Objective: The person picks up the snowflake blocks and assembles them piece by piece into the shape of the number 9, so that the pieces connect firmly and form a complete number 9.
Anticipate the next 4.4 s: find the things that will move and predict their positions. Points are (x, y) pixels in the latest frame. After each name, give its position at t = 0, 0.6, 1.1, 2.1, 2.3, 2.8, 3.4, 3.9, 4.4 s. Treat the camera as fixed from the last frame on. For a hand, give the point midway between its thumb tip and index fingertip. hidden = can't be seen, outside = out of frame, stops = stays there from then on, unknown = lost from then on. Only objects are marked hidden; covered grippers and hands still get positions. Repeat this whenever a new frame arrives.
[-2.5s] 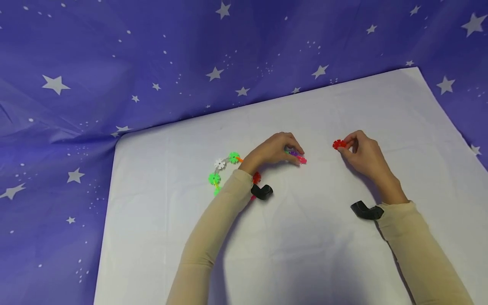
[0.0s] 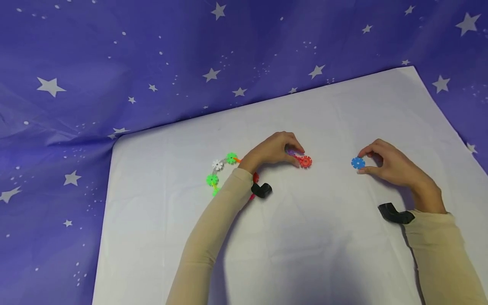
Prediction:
multicolored snowflake block assembly: (236, 159) (242, 162) (242, 162) (252, 177) (246, 164) (250, 162) (256, 159) (267, 162) (273, 168)
red snowflake block: (306, 162) (306, 162) (306, 163) (303, 165) (302, 167) (305, 186) (293, 207) (288, 226) (276, 236)
blue snowflake block: (358, 163) (323, 167) (316, 164) (313, 168) (312, 172) (312, 193) (294, 219) (288, 239) (273, 248)
left hand: (301, 161) (304, 163) (305, 163) (291, 158) (250, 154) (223, 153) (221, 152) (227, 155) (242, 179)
right hand: (360, 166) (326, 169) (319, 168) (314, 171) (308, 171) (303, 181) (297, 188) (293, 192) (280, 153)

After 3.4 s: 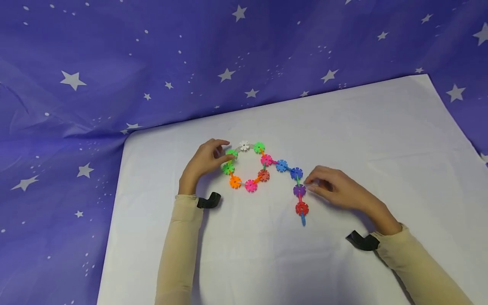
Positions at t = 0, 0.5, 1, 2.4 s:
multicolored snowflake block assembly: (267, 160) (278, 163) (283, 169) (283, 155)
red snowflake block: (302, 208) (297, 227) (284, 236) (276, 214)
blue snowflake block: (303, 220) (297, 240) (282, 248) (268, 222)
left hand: (232, 151) (238, 155) (253, 179) (270, 225)
right hand: (307, 190) (303, 194) (291, 155) (284, 143)

